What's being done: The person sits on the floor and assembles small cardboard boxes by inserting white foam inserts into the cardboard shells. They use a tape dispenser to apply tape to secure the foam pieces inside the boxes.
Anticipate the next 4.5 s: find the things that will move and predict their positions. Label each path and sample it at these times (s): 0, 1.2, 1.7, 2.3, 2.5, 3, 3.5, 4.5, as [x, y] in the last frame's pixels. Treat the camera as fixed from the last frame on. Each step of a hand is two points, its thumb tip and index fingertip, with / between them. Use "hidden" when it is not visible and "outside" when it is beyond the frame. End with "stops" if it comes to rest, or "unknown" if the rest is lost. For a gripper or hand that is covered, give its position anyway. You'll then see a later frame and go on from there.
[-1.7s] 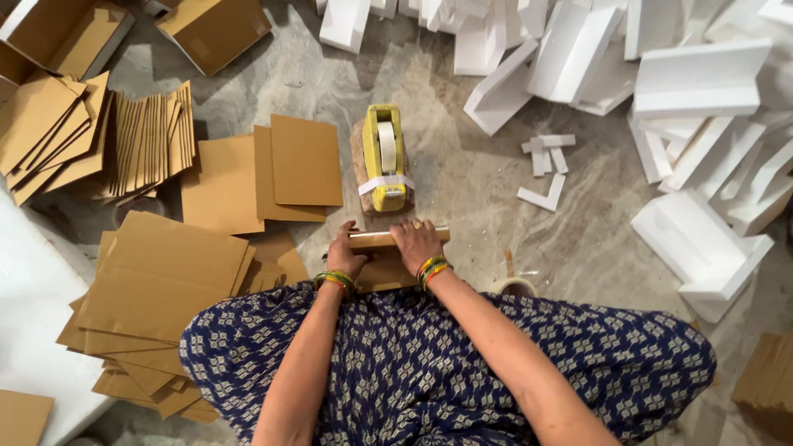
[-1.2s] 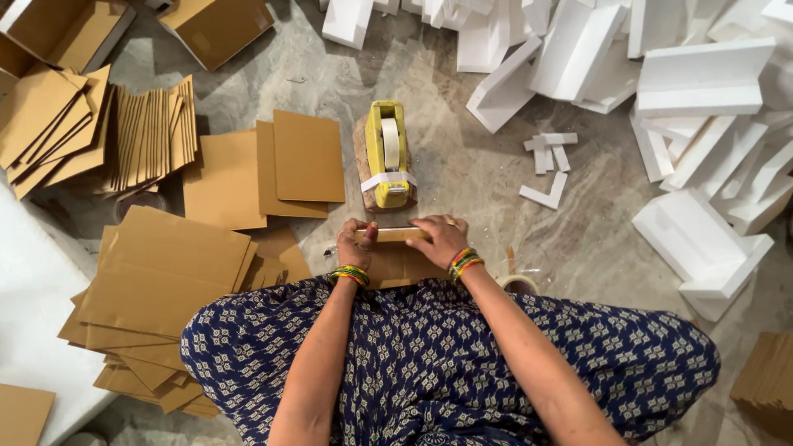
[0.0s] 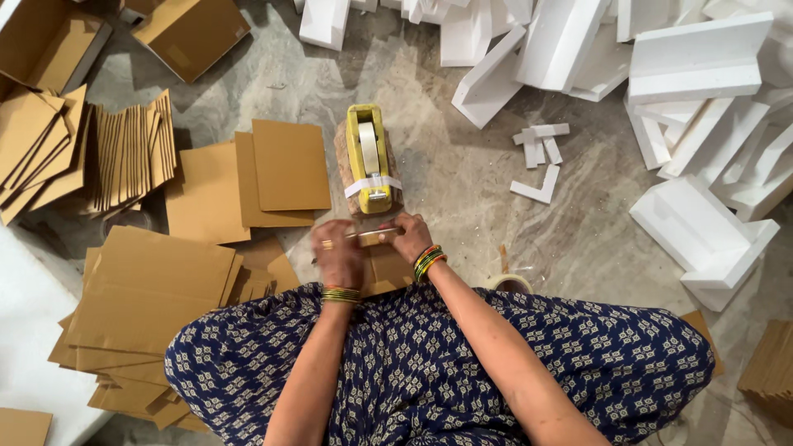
cardboard-covered foam corner piece: [378, 254] [356, 263] [354, 261] [354, 262] [353, 264] [355, 265] [357, 265] [398, 263]
left hand: [359, 234]/[349, 224] [372, 242]/[374, 226] [375, 245]/[372, 226] [388, 257]/[370, 228] [385, 261]/[366, 233] [387, 255]/[364, 233] [386, 249]/[364, 234] [362, 241]/[358, 228]
right hand: [383, 237]/[387, 229] [406, 200]/[402, 195] [389, 226]/[388, 221] [394, 261]/[395, 255] [394, 263]/[395, 254] [408, 227]/[412, 220] [383, 230]/[392, 222] [428, 253]/[427, 236]

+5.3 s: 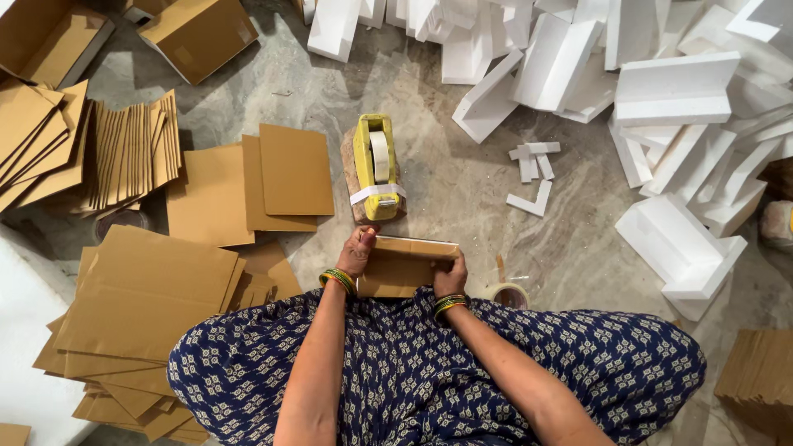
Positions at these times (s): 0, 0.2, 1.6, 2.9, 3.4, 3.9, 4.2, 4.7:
cardboard-covered foam corner piece: [404, 264] [408, 265] [413, 264] [403, 266] [404, 264] [403, 266] [407, 238] [379, 270]
left hand: [372, 229]/[377, 232] [371, 230]/[375, 237] [374, 242]/[379, 243] [381, 259]/[369, 241] [386, 264]/[377, 240] [379, 269]/[370, 236] [390, 254]/[368, 213] [385, 263]/[392, 236]
right hand: [436, 257]/[449, 243] [435, 261]/[447, 246] [380, 272]/[383, 267] [381, 242]/[393, 239] [382, 236]/[392, 237] [384, 263]/[383, 246] [423, 236]/[434, 220] [446, 223]/[417, 222]

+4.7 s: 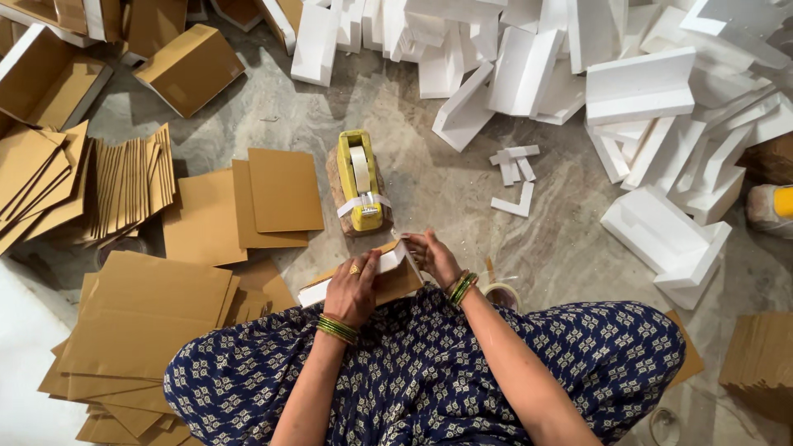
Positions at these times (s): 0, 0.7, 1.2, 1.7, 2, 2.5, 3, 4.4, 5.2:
cardboard-covered foam corner piece: [365, 279] [367, 287] [359, 280] [360, 273] [365, 273] [351, 276] [351, 278] [347, 285] [346, 284]
small crumpled tape scrap: [398, 234] [445, 193] [428, 171] stops
left hand: [371, 272]/[375, 246] [374, 278]/[381, 253] [383, 271]/[372, 242] [311, 240]/[321, 260] [313, 241]/[320, 257] [382, 259]/[374, 243] [379, 262]/[376, 251] [380, 281]/[370, 258] [378, 277]/[366, 258]
right hand: [430, 231]/[405, 232] [430, 220]/[437, 202] [398, 268]/[394, 245] [387, 253]/[390, 236] [389, 247]/[392, 234] [387, 250]/[387, 242] [370, 198]/[374, 199] [382, 284]/[393, 267] [375, 248]/[384, 250]

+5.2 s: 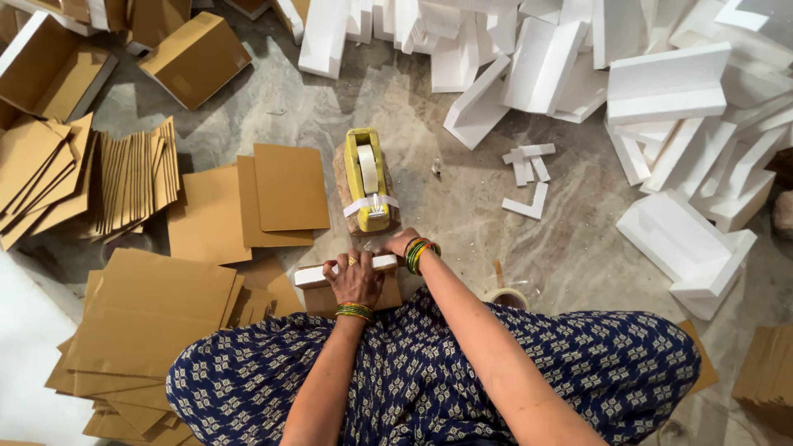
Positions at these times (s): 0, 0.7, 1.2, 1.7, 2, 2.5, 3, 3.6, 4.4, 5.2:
cardboard-covered foam corner piece: [348, 282] [349, 280] [395, 276] [407, 277] [404, 277] [411, 275] [411, 272] [411, 268] [407, 274] [408, 274]
left hand: [381, 276]/[369, 257] [368, 273]/[367, 254] [360, 273]/[356, 248] [367, 267]/[366, 256] [368, 266]/[368, 255] [371, 268]/[371, 255] [369, 268]/[369, 257] [379, 273]/[372, 251] [379, 280]/[372, 258] [384, 278]/[378, 257]
right hand: [378, 246]/[388, 248] [381, 277]/[382, 258] [427, 266]/[425, 252] [446, 264]/[439, 252] [391, 198]/[392, 194] [375, 289]/[375, 279] [377, 293]/[377, 282] [379, 281]/[382, 274] [373, 234]/[373, 229] [380, 231]/[383, 231]

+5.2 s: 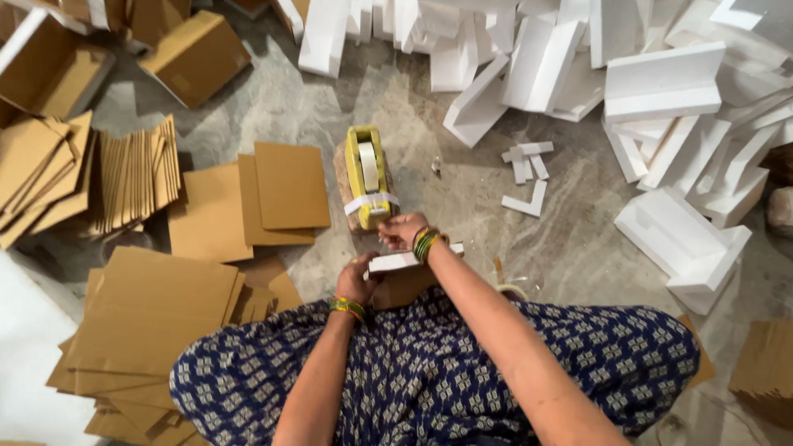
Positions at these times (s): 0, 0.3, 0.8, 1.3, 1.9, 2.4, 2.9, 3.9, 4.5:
cardboard-covered foam corner piece: [409, 273] [417, 275] [420, 285] [419, 289] [414, 298] hidden hidden hidden hidden
white L-shaped foam insert: [476, 103] [476, 103] [476, 103] [476, 103] [476, 103] [476, 103] [476, 103] [421, 234] [440, 288]
small brown cardboard sheet: [250, 211] [250, 211] [250, 211] [250, 211] [250, 211] [244, 231] [263, 193] [233, 247] [388, 275]
left hand: [385, 277]/[379, 256] [383, 286]/[392, 270] [388, 299]/[409, 288] [383, 281]/[403, 264] [337, 272]/[310, 249] [282, 260]/[252, 249] [309, 232]/[275, 216] [244, 243]/[235, 236] [342, 259]/[373, 254]
right hand: [380, 230]/[383, 231] [400, 252]/[398, 248] [404, 263]/[407, 255] [415, 240]/[408, 249] [430, 280]/[412, 251] unknown

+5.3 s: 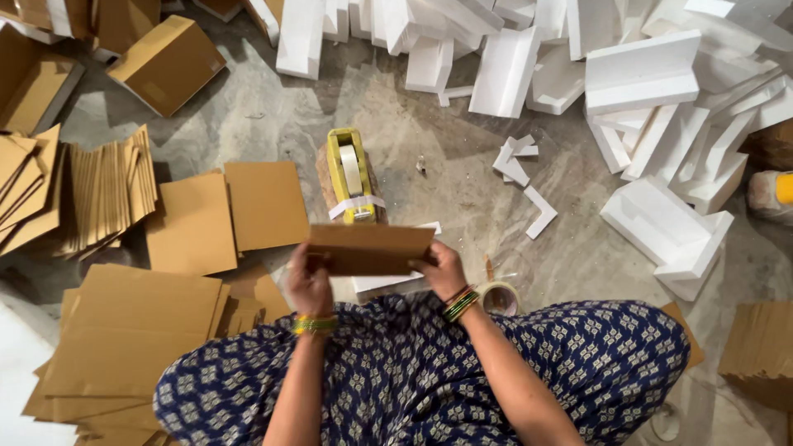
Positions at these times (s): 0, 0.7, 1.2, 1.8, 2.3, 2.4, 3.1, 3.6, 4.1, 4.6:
white L-shaped foam insert: [387, 280] [391, 239] [393, 223] [384, 269] [395, 273] [394, 269] [369, 314] [358, 308] [358, 305] [367, 312]
small brown cardboard sheet: [369, 250] [392, 256] [391, 256] [384, 286] [395, 280] [395, 275] [379, 311] [373, 316] stops
large creased brown cardboard sheet: [134, 331] [134, 331] [134, 331] [134, 331] [162, 319] [159, 313] [322, 238] [346, 250] [350, 249] [348, 259]
left hand: [322, 265]/[320, 247] [354, 270]/[346, 267] [342, 255]/[335, 236] [304, 277]/[302, 262] [159, 337]/[77, 318] [152, 331]/[82, 317] [276, 273]/[274, 241] [305, 280]/[308, 253] [309, 282]/[314, 257] [336, 324]/[321, 260]
right hand: [412, 262]/[414, 250] [425, 254]/[438, 244] [419, 236]/[427, 213] [411, 265]/[414, 249] [421, 265]/[429, 248] [424, 262]/[433, 246] [413, 281]/[407, 245] [405, 285]/[402, 266] stops

